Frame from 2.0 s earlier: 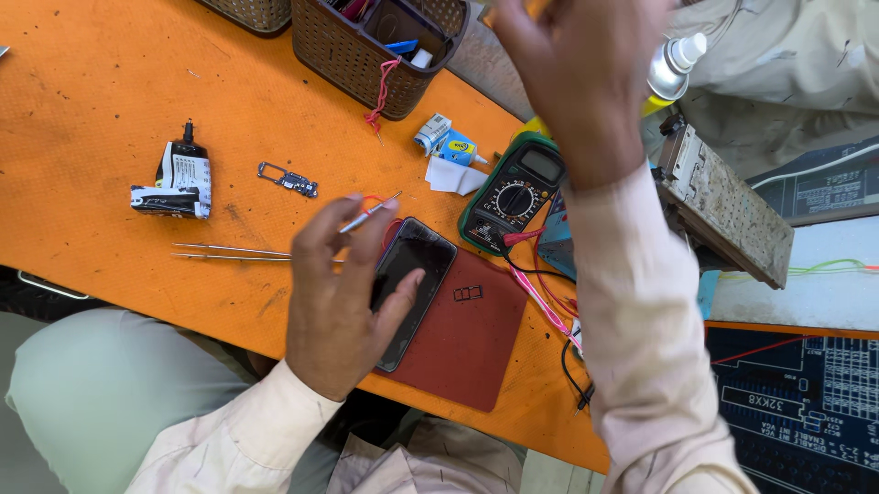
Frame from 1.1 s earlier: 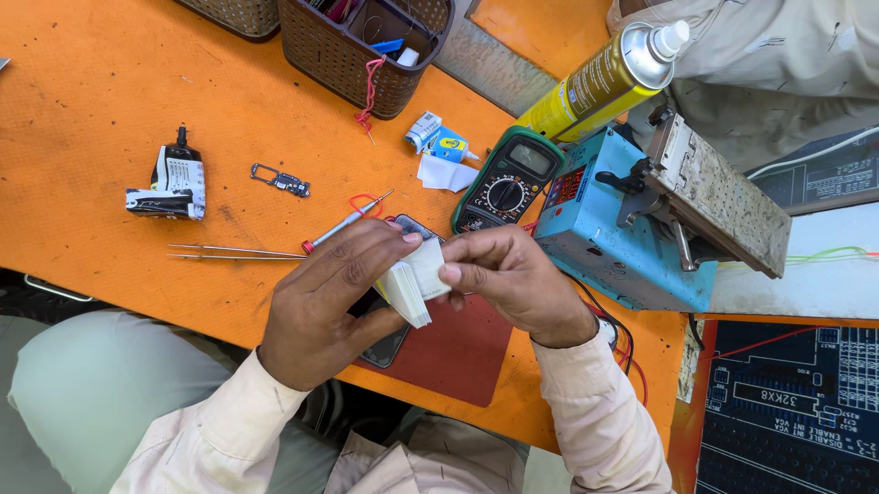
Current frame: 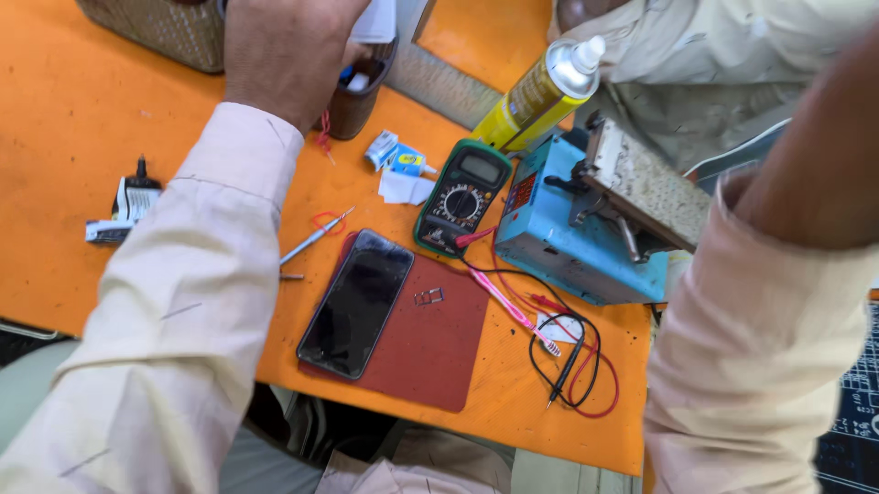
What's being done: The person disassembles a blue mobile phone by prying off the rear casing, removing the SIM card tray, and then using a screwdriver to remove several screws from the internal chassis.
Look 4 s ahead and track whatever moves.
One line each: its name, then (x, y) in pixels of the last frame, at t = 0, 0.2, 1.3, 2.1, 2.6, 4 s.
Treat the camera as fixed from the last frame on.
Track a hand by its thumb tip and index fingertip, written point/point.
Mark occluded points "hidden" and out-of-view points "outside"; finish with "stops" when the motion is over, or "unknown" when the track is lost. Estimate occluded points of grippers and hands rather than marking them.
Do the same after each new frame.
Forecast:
small white notepad: (374, 21) (364, 16) hidden (352, 8) stops
left hand: (359, 56)/(359, 2) (349, 41)/outside (372, 20)/outside (270, 173)/(252, 111) (297, 250)/(265, 190) (383, 298)/(313, 247)
right hand: (832, 61)/(849, 63) outside outside unknown

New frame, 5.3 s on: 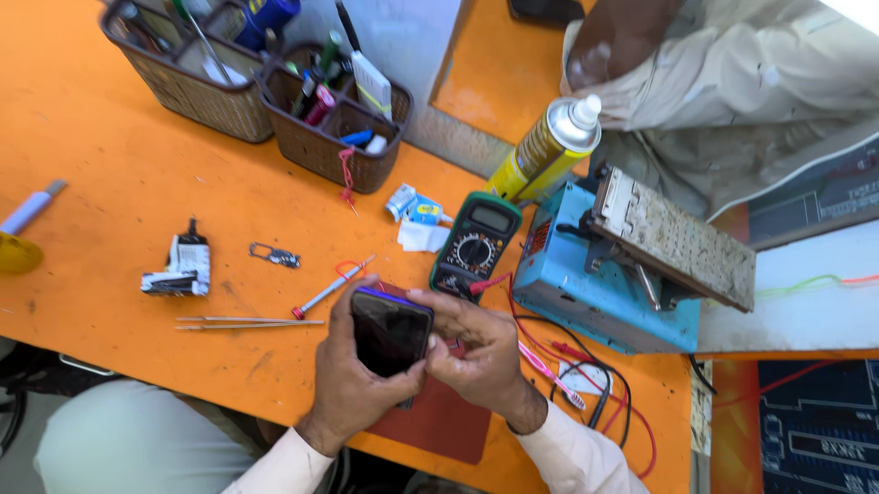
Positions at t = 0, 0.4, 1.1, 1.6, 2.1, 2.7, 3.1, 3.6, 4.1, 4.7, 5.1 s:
blue mobile phone: (390, 336) (397, 340) (410, 363) (415, 481) (405, 435) (411, 406) (413, 415) (418, 425) (401, 446) (379, 454) (404, 426)
lavender-handled blade tool: (22, 218) (22, 218) (22, 218) (22, 218) (22, 218) (22, 218) (22, 218) (22, 218) (22, 218) (33, 142) (335, 208)
left hand: (424, 358)/(364, 275) (425, 371)/(376, 276) (437, 393)/(396, 301) (439, 474)/(406, 423) (435, 441)/(379, 381) (430, 429)/(378, 347) (432, 429)/(379, 355) (430, 435)/(392, 367) (419, 447)/(370, 399) (397, 459)/(366, 419) (422, 447)/(377, 390)
right hand: (434, 341)/(416, 293) (441, 333)/(426, 301) (465, 369)/(450, 344) (580, 396)/(561, 394) (561, 387)/(564, 389) (473, 424)/(472, 400) (458, 430)/(452, 414) (463, 386)/(448, 374) (113, 227)/(71, 203) (65, 157)/(55, 138) (365, 179)/(370, 173)

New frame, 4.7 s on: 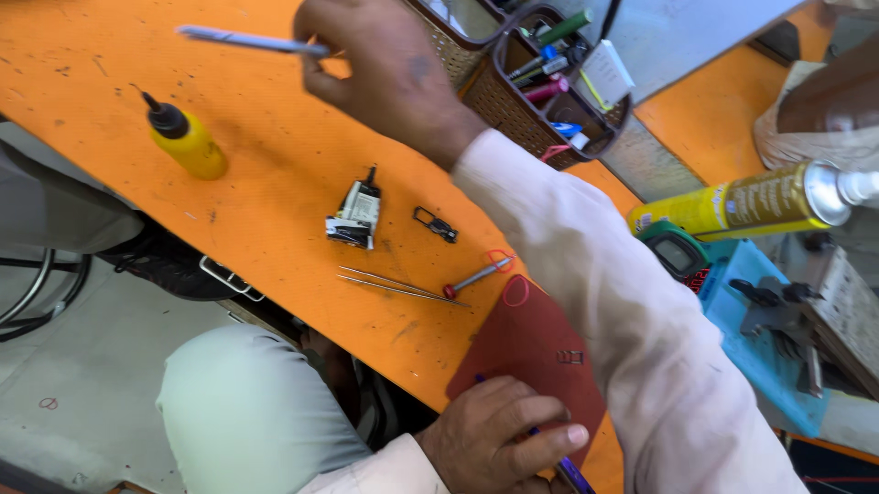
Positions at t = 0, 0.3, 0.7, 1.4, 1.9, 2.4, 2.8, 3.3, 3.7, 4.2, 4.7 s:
blue mobile phone: (563, 469) (594, 449) (558, 374) (561, 387) (561, 389) (582, 423) (603, 440) (580, 418) (583, 424) (602, 443) (635, 456)
lavender-handled blade tool: (261, 41) (622, 216) (715, 420) (656, 413) (639, 410) hidden hidden hidden hidden hidden hidden
left hand: (567, 476)/(576, 436) (598, 472)/(590, 409) (586, 403)/(575, 357) (578, 410)/(580, 371) (577, 412)/(582, 379) (597, 442)/(609, 402) (615, 451)/(630, 410) (599, 440)/(604, 398) (601, 447)/(609, 405) (619, 461)/(631, 421) (645, 471)/(663, 428)
right hand: (307, 69)/(309, 47) (702, 200)/(710, 196) (746, 405)/(726, 379) (633, 406)/(638, 389) (617, 404)/(621, 388) (625, 418)/(644, 417) (634, 417)/(655, 425) (645, 424)/(651, 413) (639, 429)/(646, 415) (660, 441)/(678, 435) (663, 433)/(683, 431)

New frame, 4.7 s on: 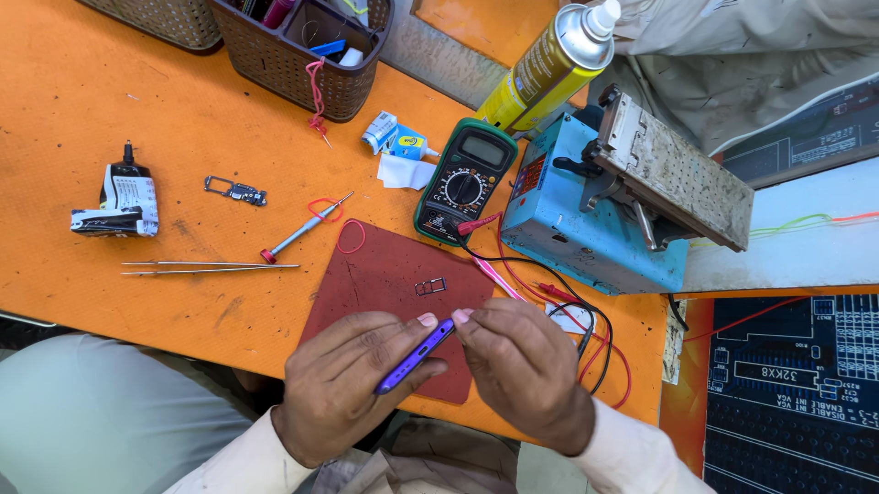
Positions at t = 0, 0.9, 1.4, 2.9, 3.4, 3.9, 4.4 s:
blue mobile phone: (415, 357) (425, 332) (437, 337) (432, 304) (431, 302) (450, 327) (435, 323)
left hand: (440, 368)/(426, 321) (447, 346)/(402, 285) (456, 345)/(430, 305) (447, 324)/(422, 284) (447, 322)/(417, 285) (426, 342)/(440, 312) (421, 340)/(418, 305)
right hand: (463, 326)/(468, 318) (506, 324)/(507, 309) (477, 336)/(482, 318) (462, 305)/(469, 304) (466, 299)/(475, 297) (482, 332)/(491, 323) (485, 336)/(489, 326)

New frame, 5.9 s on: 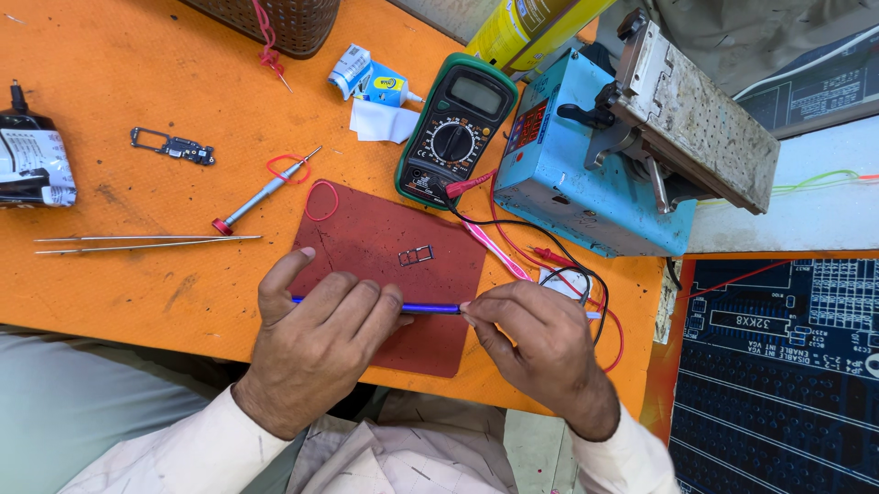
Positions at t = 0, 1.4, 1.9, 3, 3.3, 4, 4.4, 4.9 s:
blue mobile phone: (405, 309) (387, 297) (372, 296) (347, 279) (353, 285) (361, 288) (371, 297) (378, 302)
lavender-handled blade tool: (588, 316) hidden (511, 320) stops
left hand: (390, 315)/(386, 290) (362, 318)/(368, 276) (344, 314)/(355, 276) (386, 301)/(299, 205) (382, 317)/(318, 218) (395, 332)/(341, 227) (412, 342)/(357, 241) (416, 347)/(367, 252)
right hand: (471, 314)/(477, 309) (468, 308)/(465, 295) (408, 331)/(401, 285) (419, 336)/(411, 303) (417, 329)/(415, 301) (413, 309)/(415, 276) (417, 303)/(420, 266) (432, 295)/(424, 258)

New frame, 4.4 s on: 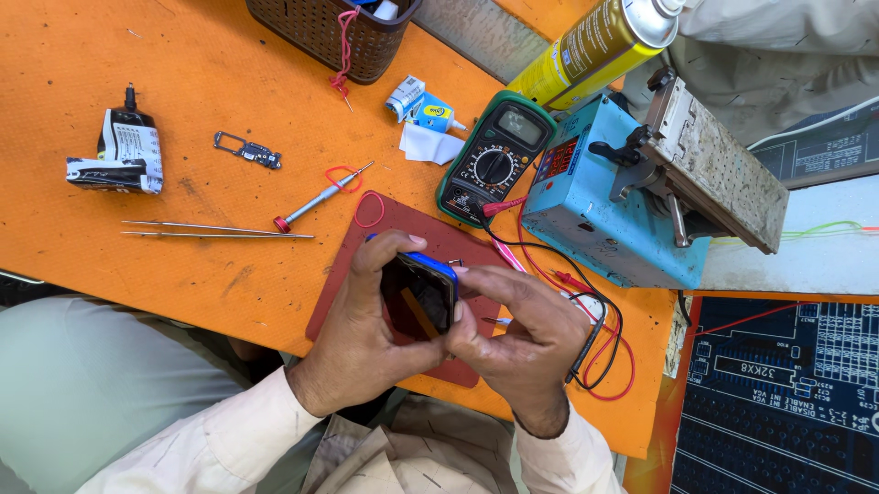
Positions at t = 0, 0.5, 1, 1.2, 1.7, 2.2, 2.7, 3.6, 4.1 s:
blue mobile phone: (418, 294) (425, 298) (390, 280) (387, 276) (389, 277) (402, 274) (435, 284) (410, 281) (396, 282)
lavender-handled blade tool: (505, 321) (505, 321) (505, 321) (505, 321) (505, 321) (505, 321) (516, 323) (530, 325) (547, 319)
left hand: (447, 341)/(411, 242) (451, 346)/(423, 250) (418, 317)/(360, 198) (417, 316)/(351, 188) (416, 318)/(355, 191) (426, 329)/(365, 180) (440, 350)/(424, 220) (431, 326)/(411, 233) (435, 309)/(382, 231)
right hand: (459, 303)/(466, 269) (475, 296)/(472, 261) (453, 359)/(437, 312) (446, 359)/(435, 313) (445, 351)/(431, 297) (452, 344)/(444, 282) (472, 308)/(468, 256) (508, 317)/(511, 299) (520, 312)/(520, 301)

